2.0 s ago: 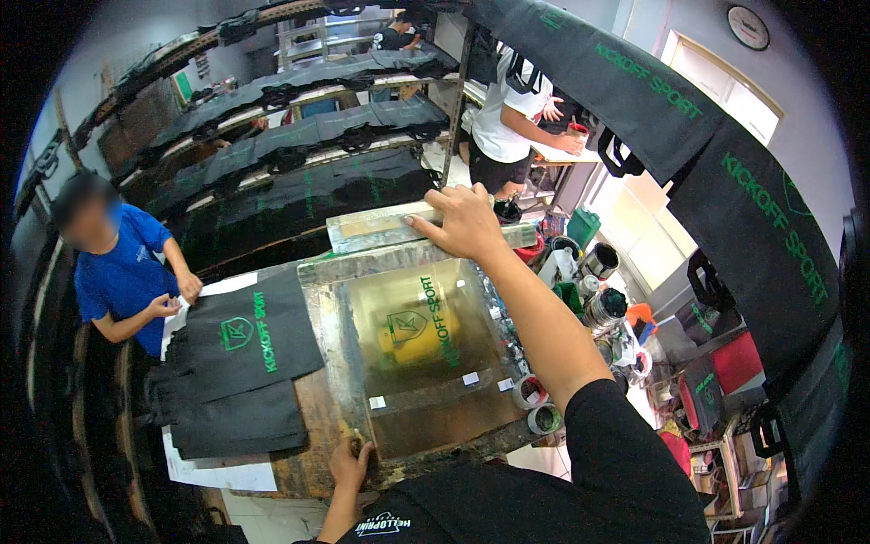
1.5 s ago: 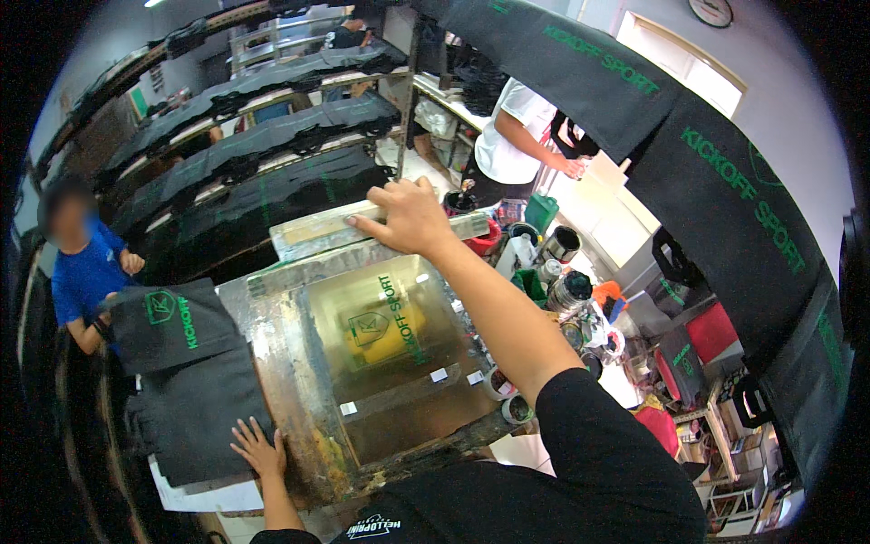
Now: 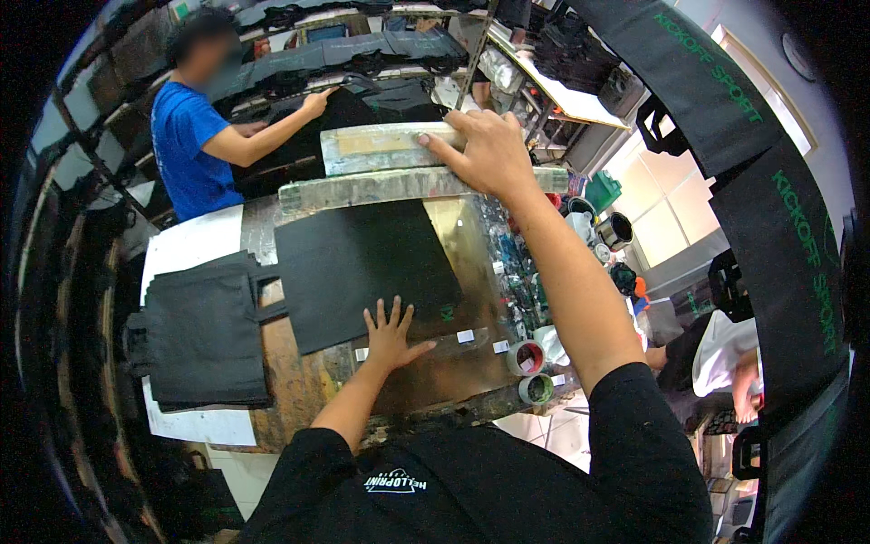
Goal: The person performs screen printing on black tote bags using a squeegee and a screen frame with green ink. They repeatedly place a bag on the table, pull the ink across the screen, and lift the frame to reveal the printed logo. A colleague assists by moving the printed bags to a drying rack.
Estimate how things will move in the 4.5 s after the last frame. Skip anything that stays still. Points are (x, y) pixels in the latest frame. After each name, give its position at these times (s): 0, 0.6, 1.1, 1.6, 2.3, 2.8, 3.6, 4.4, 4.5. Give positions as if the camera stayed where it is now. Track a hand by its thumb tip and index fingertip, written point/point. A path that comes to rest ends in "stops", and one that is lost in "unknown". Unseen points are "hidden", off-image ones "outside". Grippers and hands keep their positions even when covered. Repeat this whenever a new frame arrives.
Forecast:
wooden screen printing frame: (421, 185) (416, 188) (419, 207) (411, 265) (411, 272) (407, 277) (413, 261) stops
wooden squeegee: (405, 146) (404, 148) (410, 168) (412, 298) (396, 262) (387, 200) (385, 208) (418, 337) (413, 331)
black tote bag: hidden (409, 275) (305, 282) stops
right hand: (424, 143)/(454, 133) (420, 143)/(450, 134) (426, 171)/(452, 153) (451, 308)/(442, 279) (431, 262)/(421, 250) (412, 206)/(406, 180) (411, 205)/(403, 197) (448, 331)/(439, 323) (447, 330)/(437, 321)

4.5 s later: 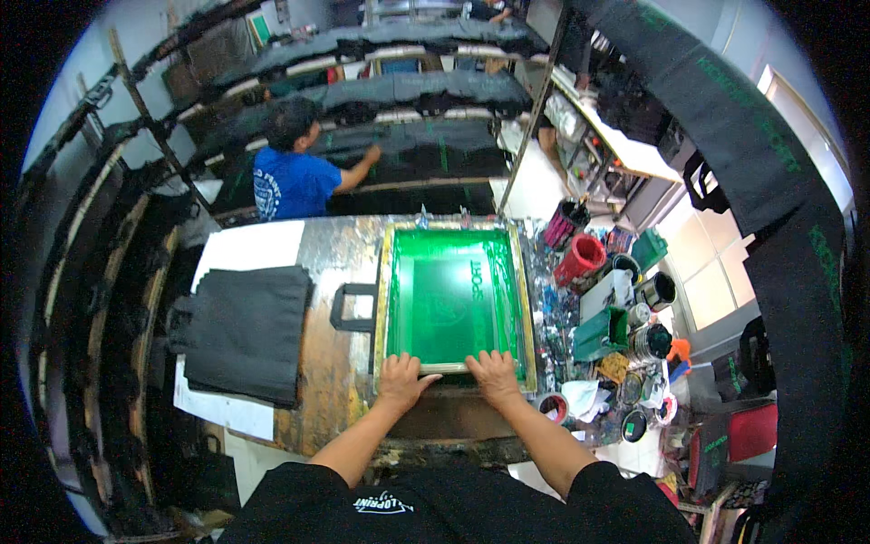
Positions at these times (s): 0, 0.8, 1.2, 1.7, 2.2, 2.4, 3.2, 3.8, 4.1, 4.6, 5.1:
wooden screen printing frame: (453, 299) (453, 299) (460, 288) (468, 245) (472, 239) (456, 239) (463, 238) (486, 234) stops
wooden squeegee: (446, 367) (448, 364) (452, 322) (454, 218) (456, 207) (442, 207) (461, 220) (486, 211) stops
black tote bag: (352, 307) (352, 307) (352, 307) (454, 319) (421, 312) (341, 306) (97, 261) (97, 261) (97, 261) (97, 261) hidden
left hand: (438, 380)/(414, 369) (399, 393)/(374, 366) (388, 348)/(356, 320) (388, 342)/(356, 328) (337, 324)/(331, 325) (264, 328)/(256, 331) (465, 272)/(433, 209) (478, 263)/(443, 206) stops
right hand: (478, 371)/(471, 361) (471, 372)/(473, 355) (460, 337)/(487, 313) (467, 223)/(502, 215) (465, 211)/(500, 202) (458, 211)/(493, 204) (468, 263)/(480, 229) (362, 470)/(358, 462) stops

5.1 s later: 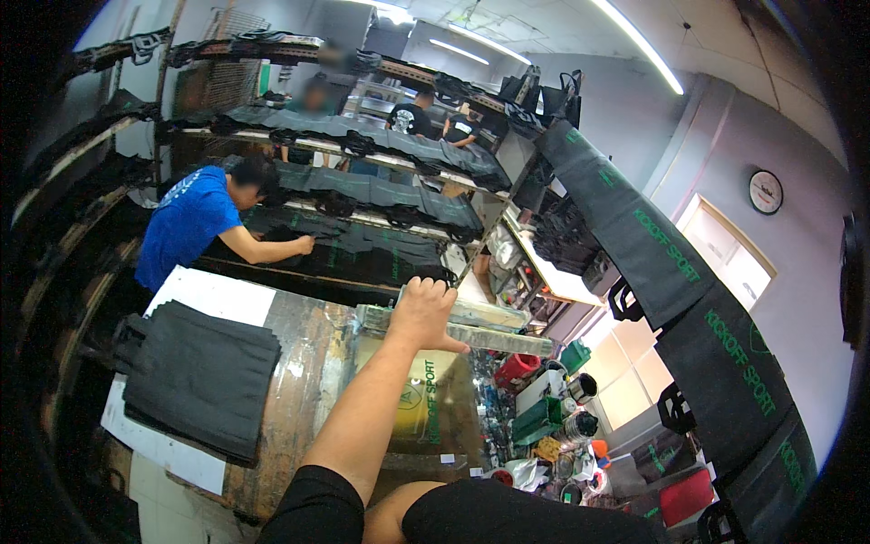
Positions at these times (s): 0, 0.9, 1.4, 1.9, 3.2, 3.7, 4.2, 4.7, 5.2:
wooden screen printing frame: (457, 332) (454, 335) (444, 339) (446, 336) (443, 323) (441, 316) (447, 316) (418, 381) (409, 393)
wooden squeegee: (473, 313) (471, 319) (463, 316) (452, 309) (450, 294) (452, 286) (451, 288) (421, 397) (406, 439)
black tote bag: (201, 381) (201, 381) (201, 381) (206, 376) (347, 403) (404, 405) (408, 400) (314, 377) (314, 377)
left hand: (464, 350)/(444, 303) (456, 355)/(443, 294) (454, 359)/(453, 280) (298, 442)/(288, 416) (398, 479)/(386, 436) (445, 484)/(441, 441) (445, 467)/(427, 431) (319, 409)/(339, 418) (325, 437)/(338, 447)
right hand: (322, 535)/(315, 525) (430, 374)/(435, 367) (447, 316)/(466, 314) (451, 308)/(473, 309) (449, 291)/(472, 293) (449, 280)/(471, 283) (451, 286)/(473, 291) (432, 412)/(443, 390) (424, 451)/(425, 427)

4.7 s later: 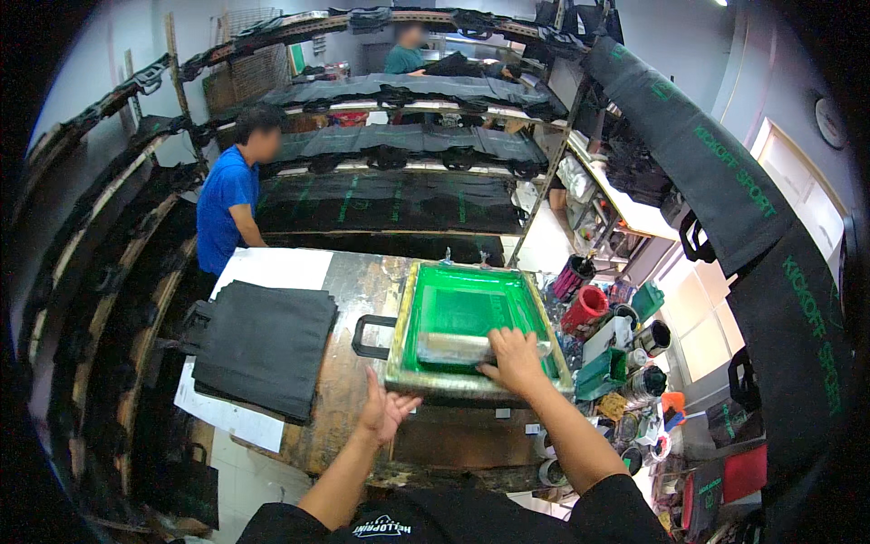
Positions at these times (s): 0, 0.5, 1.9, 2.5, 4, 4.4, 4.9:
wooden screen printing frame: (476, 330) (472, 343) (469, 349) (469, 349) (475, 344) (490, 309) (493, 287)
wooden squeegee: (473, 350) (462, 392) (459, 288) (462, 318) (467, 393) (488, 279) (489, 259)
black tote bag: (372, 336) (372, 336) (372, 336) (372, 336) (372, 336) (372, 336) (468, 360)
left hand: (364, 366)/(393, 372) (379, 392)/(398, 401) (450, 298)/(432, 279) (449, 326)/(428, 317) (407, 418)/(384, 390) (409, 322)/(374, 295) (406, 394)/(387, 381)
right hand: (484, 366)/(496, 341) (481, 405)/(483, 380) (484, 292)/(479, 281) (488, 332)/(488, 320) (495, 404)/(494, 383) (504, 287)/(527, 276) (508, 261)/(530, 252)

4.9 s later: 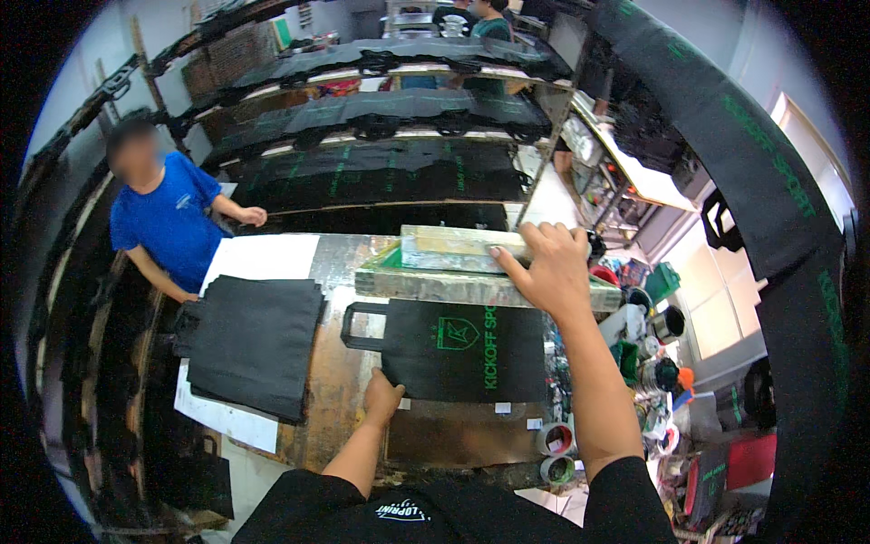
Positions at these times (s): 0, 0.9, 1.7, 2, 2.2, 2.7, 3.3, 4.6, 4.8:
wooden screen printing frame: (483, 282) (474, 277) (484, 267) (487, 266) (490, 272) (484, 282) (485, 285) (479, 299) (469, 323)
wooden squeegee: (476, 249) (477, 253) (481, 252) (481, 251) (479, 251) (475, 254) (479, 246) (479, 277) (469, 351)
black tote bag: (462, 351) (296, 315) (151, 323) (151, 323) (151, 323) (151, 323) hidden hidden hidden
black tote bag: (254, 344) (254, 344) (262, 350) (258, 340) (254, 333) (393, 338) (419, 339) (361, 326) (361, 326)
left hand: (399, 385)/(379, 372) (228, 326)/(221, 330) (298, 391)/(277, 373) (284, 384)/(278, 373) (277, 369)/(276, 362) (456, 401)/(447, 375) (451, 424)/(444, 379) (401, 349)/(411, 321) (366, 376)/(399, 369)
right hand: (498, 252)/(526, 239) (493, 260)/(520, 245) (507, 257)/(535, 251) (504, 258)/(531, 250) (501, 254)/(529, 243) (501, 257)/(530, 243) (496, 247)/(526, 237) (499, 285)/(524, 265) (498, 368)/(505, 336)

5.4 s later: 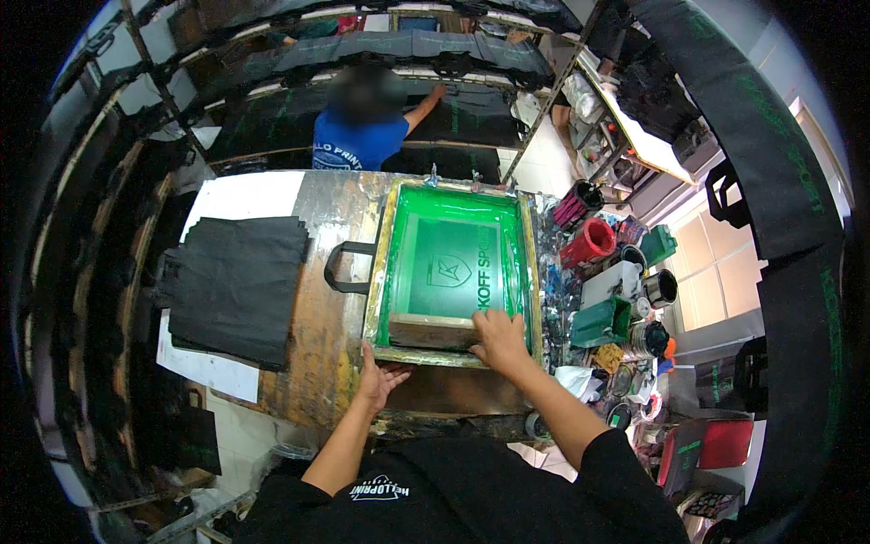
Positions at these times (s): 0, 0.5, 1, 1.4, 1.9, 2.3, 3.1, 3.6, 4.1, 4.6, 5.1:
wooden screen printing frame: (455, 275) (453, 278) (450, 286) (454, 275) (454, 275) (454, 275) (454, 275) (454, 275) (471, 243) (476, 201) (476, 200)
wooden squeegee: (446, 332) (447, 259) (442, 205) (441, 212) (442, 220) (441, 283) (440, 342) (447, 339) (461, 247) (466, 162) (459, 160)
black tote bag: (348, 267) (348, 267) (348, 267) (348, 267) (348, 267) (348, 267) (348, 267) (348, 267) (348, 267) (438, 280) (438, 277)
left hand: (361, 342)/(387, 347) (361, 349)/(374, 358) (361, 354)/(373, 372) (411, 282)/(396, 270) (433, 225)/(412, 216) (433, 290)/(410, 280) (388, 366)/(355, 333) (387, 366)/(365, 335) (382, 276)/(349, 247) (378, 320)/(342, 302) (377, 309)/(360, 294)
right hand: (476, 350)/(477, 321) (476, 275)/(474, 251) (468, 218)/(466, 189) (470, 214)/(463, 203) (470, 224)/(464, 213) (471, 286)/(468, 279) (468, 354)/(462, 333) (474, 354)/(469, 333) (473, 262)/(504, 236) (478, 164)/(512, 163) (477, 159)/(511, 160)

